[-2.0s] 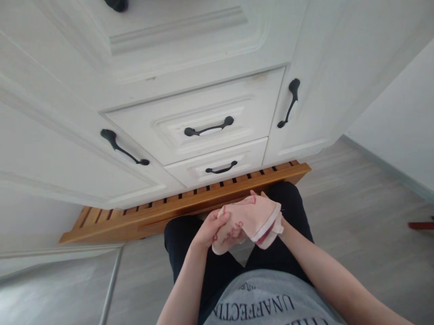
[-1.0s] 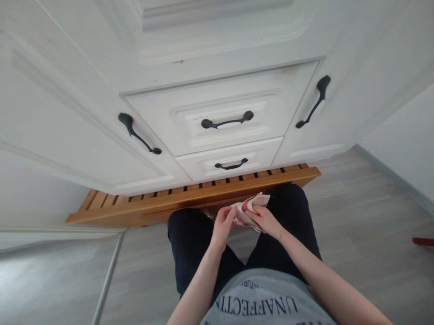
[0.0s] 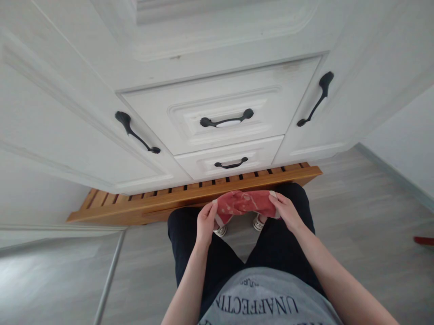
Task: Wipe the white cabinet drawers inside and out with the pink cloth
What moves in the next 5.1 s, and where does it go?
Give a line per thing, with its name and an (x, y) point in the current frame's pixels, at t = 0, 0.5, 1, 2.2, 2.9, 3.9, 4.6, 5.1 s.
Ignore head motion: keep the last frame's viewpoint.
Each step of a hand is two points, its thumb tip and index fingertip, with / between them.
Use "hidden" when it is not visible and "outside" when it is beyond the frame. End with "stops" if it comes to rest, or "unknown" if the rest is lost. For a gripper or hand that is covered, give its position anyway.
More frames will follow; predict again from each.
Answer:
pink cloth: (245, 203) (241, 201) (249, 218) (243, 216) (250, 221) (243, 219) (242, 205) (247, 212)
left hand: (217, 203)/(220, 202) (252, 211)/(253, 201) (229, 209)/(236, 207) (231, 222)/(234, 214) (235, 218)/(243, 214) (239, 221)/(236, 214) (239, 205)/(238, 207) (246, 218)/(246, 210)
right hand: (268, 195)/(263, 195) (253, 201)/(243, 204) (255, 200)/(251, 204) (257, 213)/(255, 211) (255, 198)/(253, 198) (251, 230)/(244, 199) (244, 230)/(239, 214) (249, 223)/(241, 219)

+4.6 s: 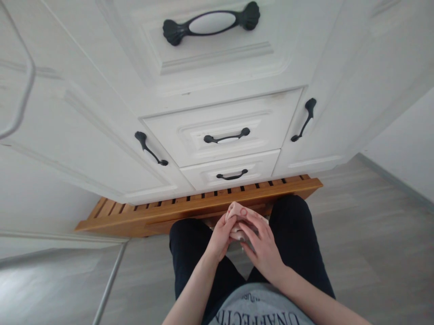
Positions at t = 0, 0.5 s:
pink cloth: (241, 215) (247, 222)
left hand: (239, 215)/(238, 217) (245, 228)/(246, 220)

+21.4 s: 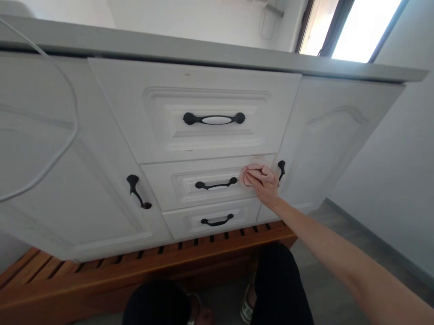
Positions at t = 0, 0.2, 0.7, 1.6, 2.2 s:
pink cloth: (255, 174) (251, 193) (269, 260) (242, 245) (181, 221)
white drawer with black handle: (216, 218) (216, 218) (216, 219) (223, 271) (222, 299)
right hand: (253, 179)/(246, 176) (250, 197)/(242, 196) (273, 275)/(262, 263) (243, 245)/(229, 243) (182, 209)/(176, 207)

